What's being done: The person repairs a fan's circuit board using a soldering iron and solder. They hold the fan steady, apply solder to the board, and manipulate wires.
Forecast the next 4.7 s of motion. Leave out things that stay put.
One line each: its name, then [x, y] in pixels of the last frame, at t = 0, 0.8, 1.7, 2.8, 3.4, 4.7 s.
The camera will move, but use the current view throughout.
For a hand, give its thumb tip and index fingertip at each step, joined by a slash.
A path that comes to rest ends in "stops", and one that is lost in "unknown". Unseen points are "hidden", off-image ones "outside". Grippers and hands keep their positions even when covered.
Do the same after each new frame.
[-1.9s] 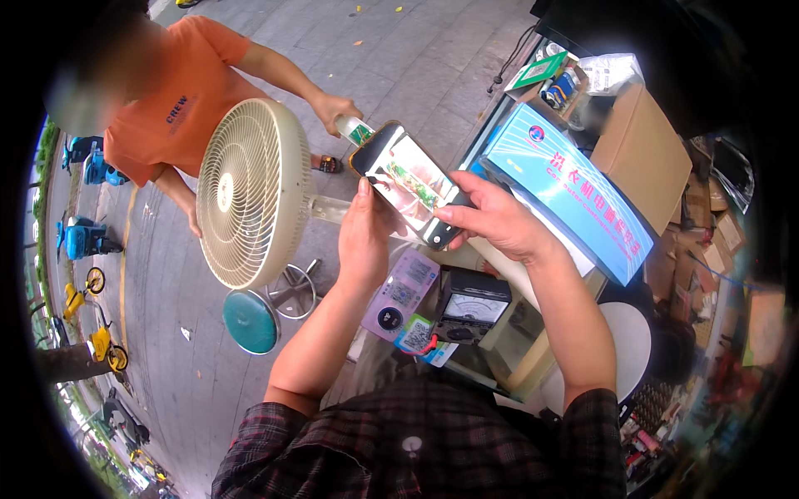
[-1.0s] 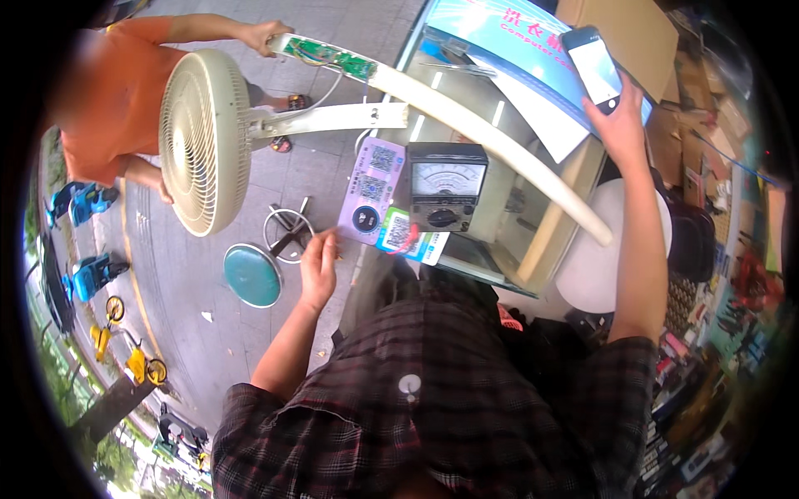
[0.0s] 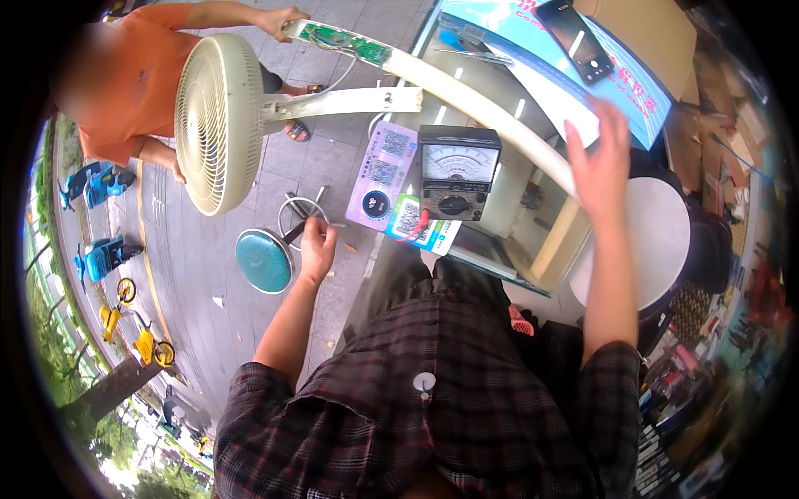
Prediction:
left hand: [331, 227]/[324, 230] [404, 312]/[400, 314] [448, 311]/[444, 312] [376, 258]/[372, 254] [349, 83]/[338, 70] [335, 89]/[320, 92]
right hand: [571, 125]/[591, 100] [447, 267]/[445, 260] [433, 259]/[441, 259] [438, 269]/[446, 266] stops

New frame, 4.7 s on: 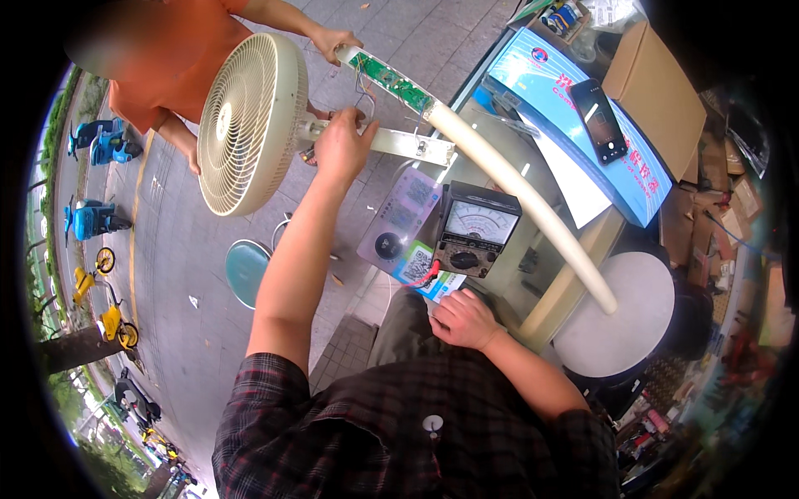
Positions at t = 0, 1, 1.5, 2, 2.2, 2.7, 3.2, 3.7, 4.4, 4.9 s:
left hand: [374, 124]/[359, 122] [420, 366]/[411, 363] [410, 371]/[406, 369] [420, 378]/[418, 373] [422, 371]/[420, 366] [401, 404]/[403, 398] [423, 468]/[428, 465] [418, 482]/[429, 484] [419, 480]/[423, 477] [422, 477]/[425, 475]
right hand: [435, 318]/[444, 318] [436, 313]/[442, 309] [439, 304]/[444, 302] [439, 313]/[442, 310] [433, 326]/[437, 324] [440, 320]/[447, 317] stops

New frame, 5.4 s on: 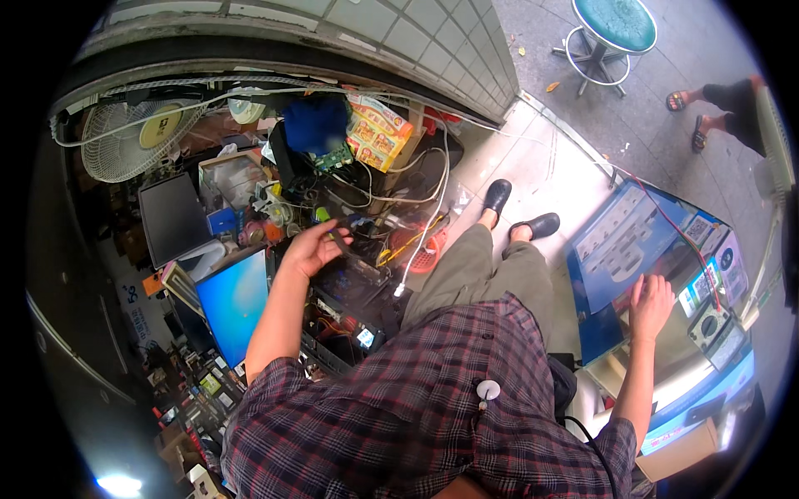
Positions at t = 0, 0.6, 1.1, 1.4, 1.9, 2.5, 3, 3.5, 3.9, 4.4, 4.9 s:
green and black soldering iron: [323, 217] [542, 221] [657, 257] [709, 294] hidden hidden [645, 204] [597, 167] [498, 155] hidden hidden
thin silver solder wire: hidden hidden hidden hidden [565, 172] [577, 181] [600, 186] [621, 191] hidden hidden hidden
left hand: [331, 221]/[337, 222] [543, 253]/[544, 243] [641, 284]/[638, 281] [616, 329]/[647, 304] [510, 269]/[520, 251] [522, 249]/[535, 223] [595, 228]/[608, 225] [575, 180]/[577, 175] [476, 156]/[480, 143] [518, 151]/[509, 148] [563, 117]/[553, 116]
right hand: [644, 277]/[647, 285] [586, 295]/[590, 272] [615, 313]/[638, 282] [668, 349]/[701, 324] unknown

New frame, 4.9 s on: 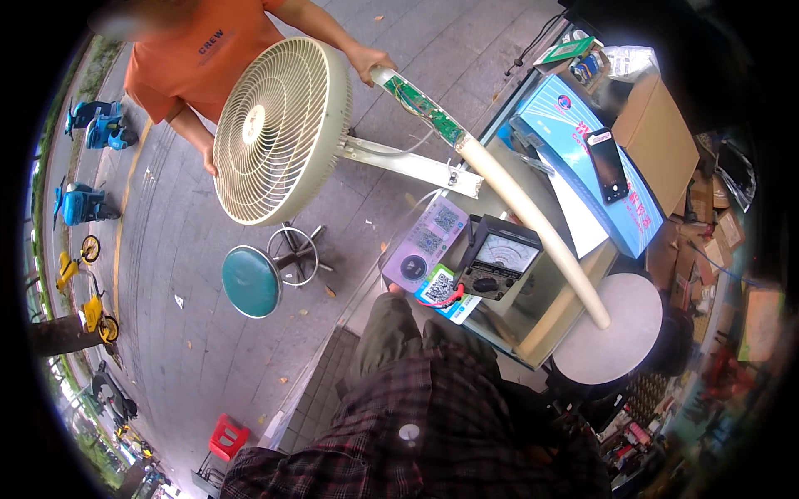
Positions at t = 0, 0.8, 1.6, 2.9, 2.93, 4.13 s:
green and black soldering iron: hidden hidden [542, 411] [420, 377] [420, 372] [439, 334]
left hand: [348, 368]/[349, 369] [321, 338]/[320, 336] [369, 296]/[367, 288] [377, 386]/[377, 383] [377, 385]/[376, 382] outside
right hand: [512, 399]/[513, 399] [485, 409]/[488, 406] [537, 439]/[548, 425] [445, 397]/[425, 401] [447, 391]/[428, 393] [463, 340]/[453, 337]

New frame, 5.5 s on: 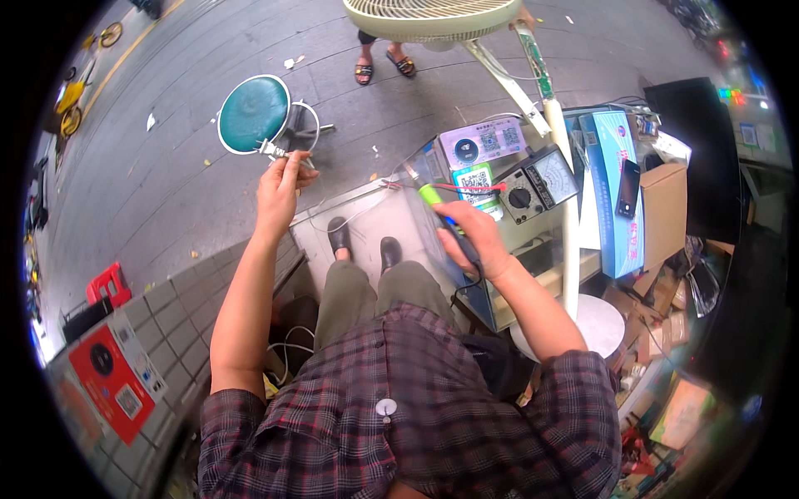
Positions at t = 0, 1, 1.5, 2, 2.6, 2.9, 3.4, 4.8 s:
green and black soldering iron: [431, 197] [628, 314] [553, 303] [534, 381] [527, 344] [523, 341] [558, 338] [536, 271]
left hand: [295, 155]/[309, 158] [555, 336]/[573, 315] [540, 315]/[537, 312] [506, 391]/[510, 379] [505, 353]/[499, 345] [504, 351]/[501, 348] [545, 345]/[524, 352] [535, 297]/[515, 294]
right hand: [445, 232]/[442, 210] [623, 349]/[639, 338] [473, 325]/[488, 316] [347, 332]/[346, 330] [311, 368]/[309, 367] [313, 371]/[315, 372] [328, 346]/[325, 339] [600, 269]/[595, 264]

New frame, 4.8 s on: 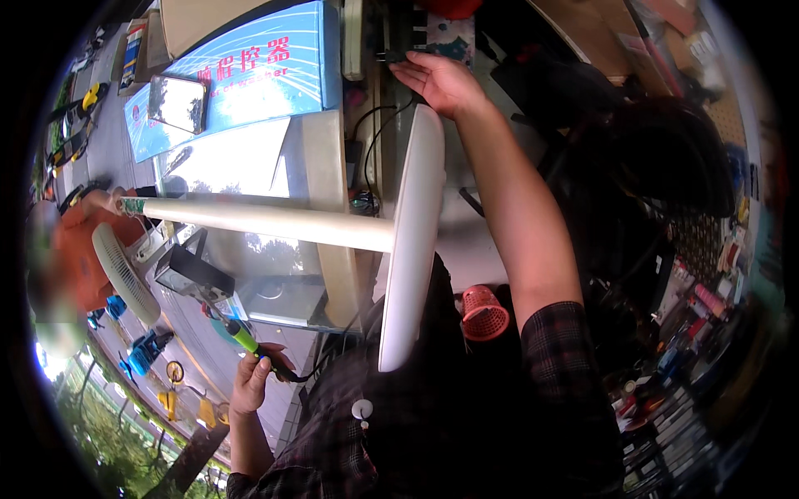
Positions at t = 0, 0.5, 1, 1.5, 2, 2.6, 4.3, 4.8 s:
green and black soldering iron: [246, 339] [244, 340] [224, 297] [220, 298] [227, 308] [244, 329] hidden [94, 290]
left hand: [265, 359]/[280, 348] [265, 357]/[281, 345] [251, 321]/[266, 309] [258, 336]/[263, 308] [267, 343]/[266, 311] [285, 355]/[284, 332] [295, 328]/[296, 322] [199, 298]/[198, 296]
right hand: [412, 52]/[404, 55] [401, 53]/[394, 57] [426, 49]/[426, 59] [531, 416]/[510, 385] [281, 392]/[277, 388] [307, 376]/[303, 366] unknown

